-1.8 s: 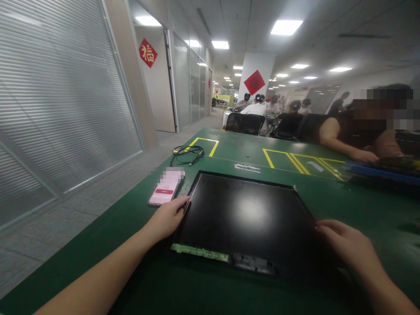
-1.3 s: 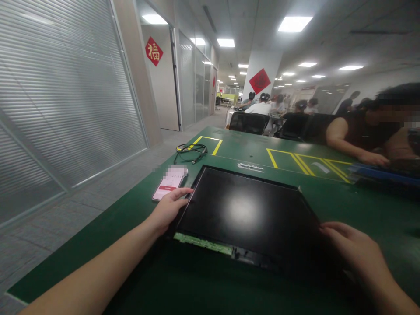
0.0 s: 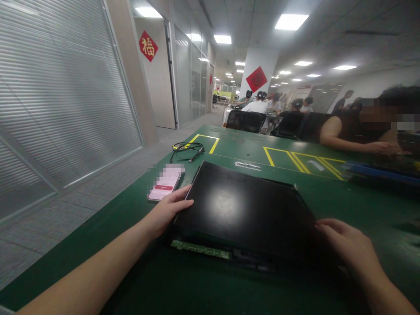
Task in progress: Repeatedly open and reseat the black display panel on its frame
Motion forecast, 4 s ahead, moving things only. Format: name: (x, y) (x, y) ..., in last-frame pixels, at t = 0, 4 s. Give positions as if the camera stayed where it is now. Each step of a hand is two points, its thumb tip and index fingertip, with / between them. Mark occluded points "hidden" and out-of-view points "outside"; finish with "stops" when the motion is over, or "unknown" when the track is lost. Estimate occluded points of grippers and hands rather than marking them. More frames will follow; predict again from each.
black display panel: (247, 208) (344, 211)
left hand: (198, 203)/(197, 185) (206, 235)/(212, 215)
right hand: (319, 222)/(317, 226) (358, 236)/(369, 231)

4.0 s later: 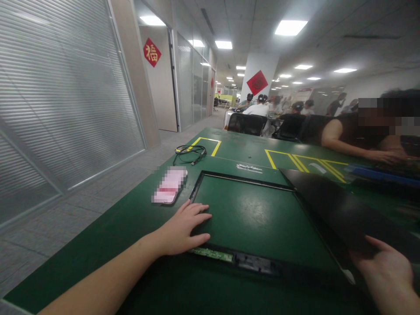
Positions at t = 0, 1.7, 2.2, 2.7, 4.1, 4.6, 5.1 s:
black display panel: (348, 214) (304, 204) (278, 210) (246, 201) (247, 207) stops
left hand: (209, 237)/(215, 218) (197, 192)/(199, 188) (201, 199)/(205, 190) (181, 184)/(187, 176) (196, 199)/(197, 183) (201, 201)/(202, 184) (200, 201)/(203, 188)
right hand: (363, 240)/(373, 235) (371, 227)/(355, 215) (359, 228)/(360, 224) (324, 226)/(308, 216) unknown

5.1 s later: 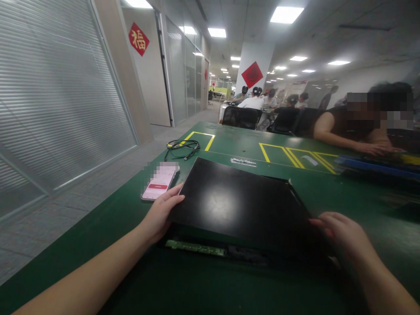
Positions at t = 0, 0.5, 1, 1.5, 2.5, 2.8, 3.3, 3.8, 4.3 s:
left hand: (191, 197)/(194, 183) (191, 197)/(195, 186) (190, 198)/(194, 185) (192, 199)/(194, 185) (194, 199)/(197, 183) (194, 199)/(197, 184) (191, 204)/(193, 195) (189, 210)/(192, 201) (188, 210)/(191, 202)

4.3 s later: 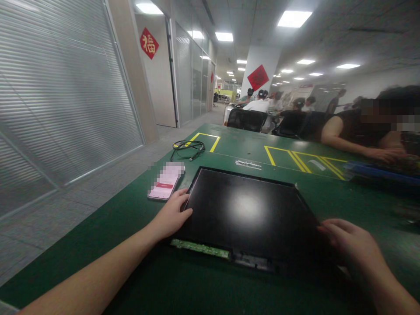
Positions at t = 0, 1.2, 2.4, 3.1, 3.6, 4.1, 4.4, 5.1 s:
left hand: (192, 210)/(196, 202) (192, 214)/(196, 199) (192, 238)/(204, 232) (193, 237)/(199, 239) (191, 208)/(198, 204) (180, 207)/(198, 203) (181, 206)/(198, 208) (183, 205)/(195, 198)
right hand: (324, 222)/(321, 226) (322, 222)/(320, 227) (322, 222)/(320, 227) (322, 222)/(320, 227) (322, 221)/(320, 226) (307, 226)/(299, 220) (307, 226)/(300, 222) (316, 222)/(310, 220)

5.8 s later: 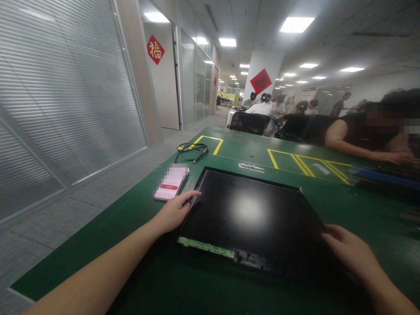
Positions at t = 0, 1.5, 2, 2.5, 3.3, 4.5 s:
black display panel: (255, 214) (249, 211) (251, 210) (251, 209) (251, 209) (275, 213)
left hand: (190, 204)/(200, 196) (204, 209)/(202, 191) (204, 203)/(203, 185) (206, 203)/(205, 183) (204, 200)/(203, 181) (201, 195)/(207, 183)

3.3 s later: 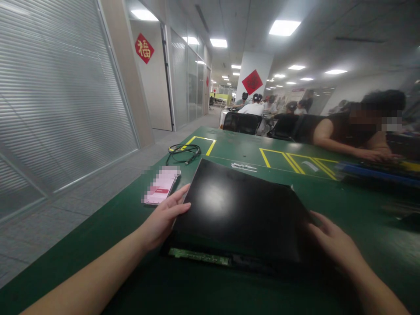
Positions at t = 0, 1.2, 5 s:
black display panel: (243, 210) (266, 213) hidden
left hand: (195, 204)/(195, 183) (191, 199)/(198, 185) (197, 203)/(202, 197)

